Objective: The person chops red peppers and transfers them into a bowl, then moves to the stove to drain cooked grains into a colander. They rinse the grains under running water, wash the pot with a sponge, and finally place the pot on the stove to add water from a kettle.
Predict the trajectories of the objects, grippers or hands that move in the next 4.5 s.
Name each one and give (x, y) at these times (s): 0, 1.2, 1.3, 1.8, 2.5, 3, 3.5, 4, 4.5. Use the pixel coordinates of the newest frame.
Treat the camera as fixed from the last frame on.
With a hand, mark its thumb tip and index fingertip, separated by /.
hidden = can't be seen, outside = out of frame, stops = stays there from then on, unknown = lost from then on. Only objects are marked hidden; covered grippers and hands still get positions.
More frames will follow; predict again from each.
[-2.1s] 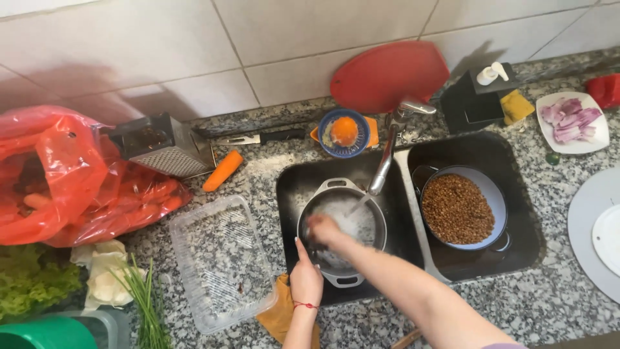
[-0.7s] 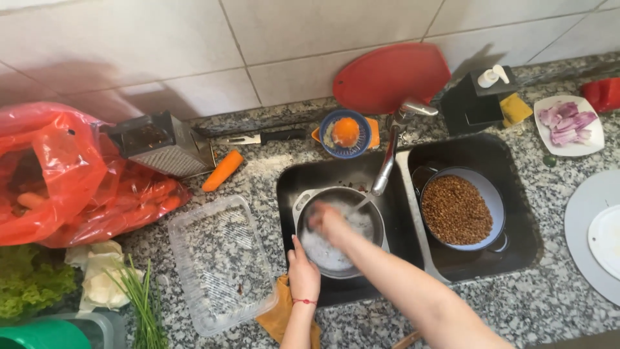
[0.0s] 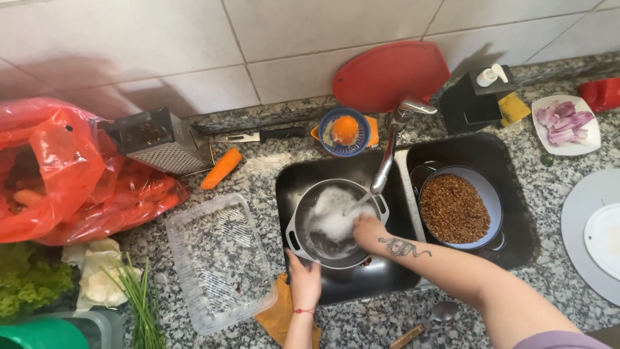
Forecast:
dark scouring sponge: hidden (308, 203) (310, 235) (309, 238) (310, 236) (309, 239) (315, 208) (308, 225) (338, 251)
left hand: (318, 259)/(289, 248) (317, 259)/(288, 237) (320, 261)/(294, 246) (304, 260)/(292, 241) (318, 268)/(301, 250) (309, 259)/(282, 234) (309, 263)/(286, 235) stops
right hand: (360, 237)/(359, 233) (310, 210)/(310, 196) (315, 237)/(307, 223) (314, 240)/(314, 240) (318, 238)/(308, 231) (313, 243)/(304, 227) (312, 224)/(309, 204) (311, 237)/(302, 218) (342, 255)/(344, 256)

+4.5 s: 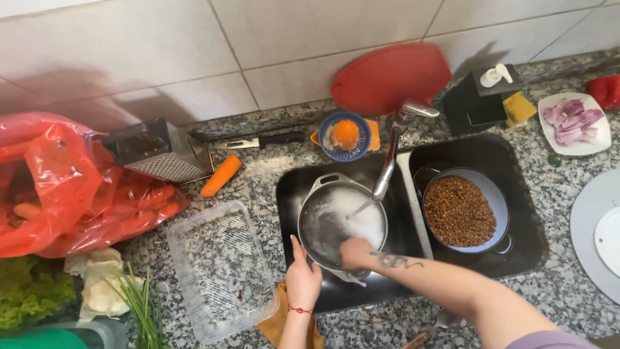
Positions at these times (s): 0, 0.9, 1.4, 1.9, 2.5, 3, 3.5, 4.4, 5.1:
dark two-handled cooking pot: (342, 227) (341, 230) (340, 227) (344, 227) (346, 227) (346, 226) (346, 225) (369, 229) (360, 236)
dark scouring sponge: (341, 255) (333, 219) (329, 203) (331, 233) (337, 233) (376, 232) (410, 262) (402, 263) hidden
left hand: (312, 264)/(290, 237) (312, 269)/(291, 240) (312, 267)/(293, 239) (317, 267)/(298, 239) (318, 269)/(299, 238) (348, 276)/(348, 276) (358, 274)/(360, 268) (357, 213)/(350, 216) (363, 238)/(366, 226)
right hand: (345, 259)/(347, 260) (322, 249)/(320, 251) (347, 208)/(335, 201) (339, 255)/(336, 253) (338, 252)/(336, 253) (374, 246)/(377, 244) (413, 267)/(406, 258) (405, 269)/(402, 253) (379, 190)/(382, 184)

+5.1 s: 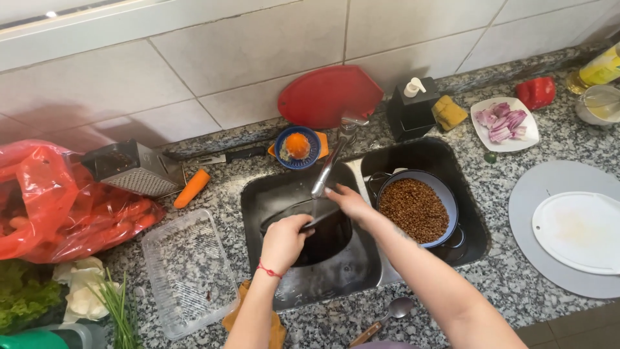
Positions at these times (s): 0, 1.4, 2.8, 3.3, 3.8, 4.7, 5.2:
dark two-handled cooking pot: (310, 231) (281, 246) (329, 227) (279, 220) (273, 233) (270, 277) (302, 301)
left hand: (309, 231)/(313, 221) (262, 197)/(260, 188) (270, 234)/(265, 238) (254, 212)/(249, 221) (283, 167)/(270, 183) (216, 271)/(217, 292) (231, 312)/(234, 331)
right hand: (326, 190)/(334, 186) (313, 252)/(316, 255) (363, 201)/(363, 185) (312, 199)/(310, 190) (273, 229)/(273, 218) (306, 249)/(297, 228) (339, 267)/(339, 259)

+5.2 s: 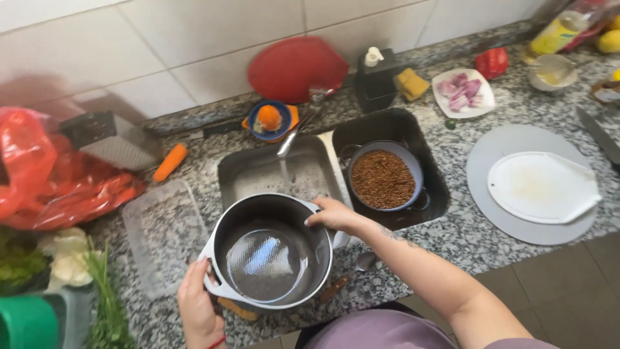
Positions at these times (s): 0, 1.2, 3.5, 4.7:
dark two-handled cooking pot: (272, 251) (286, 196) outside outside
left hand: (204, 259)/(207, 275) (259, 182)/(256, 170) unknown
right hand: (307, 222)/(308, 217) (320, 199)/(336, 181) outside outside

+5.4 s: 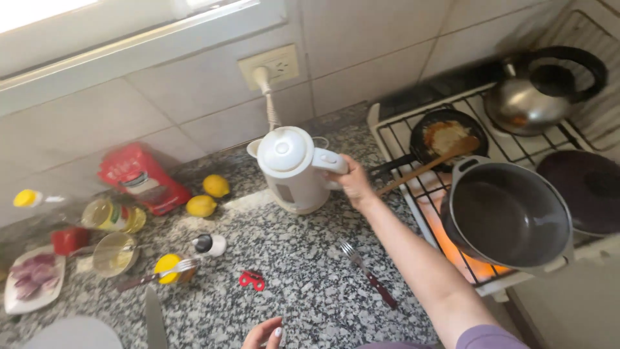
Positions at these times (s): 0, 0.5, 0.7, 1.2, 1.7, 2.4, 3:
white electric kettle: (295, 173) (536, 218) outside outside outside outside outside
left hand: (280, 331)/(282, 321) (330, 305)/(334, 297) (345, 308)/(347, 302) (344, 323)/(346, 314) (341, 326)/(344, 316) stops
right hand: (325, 176)/(329, 161) outside outside outside outside outside outside

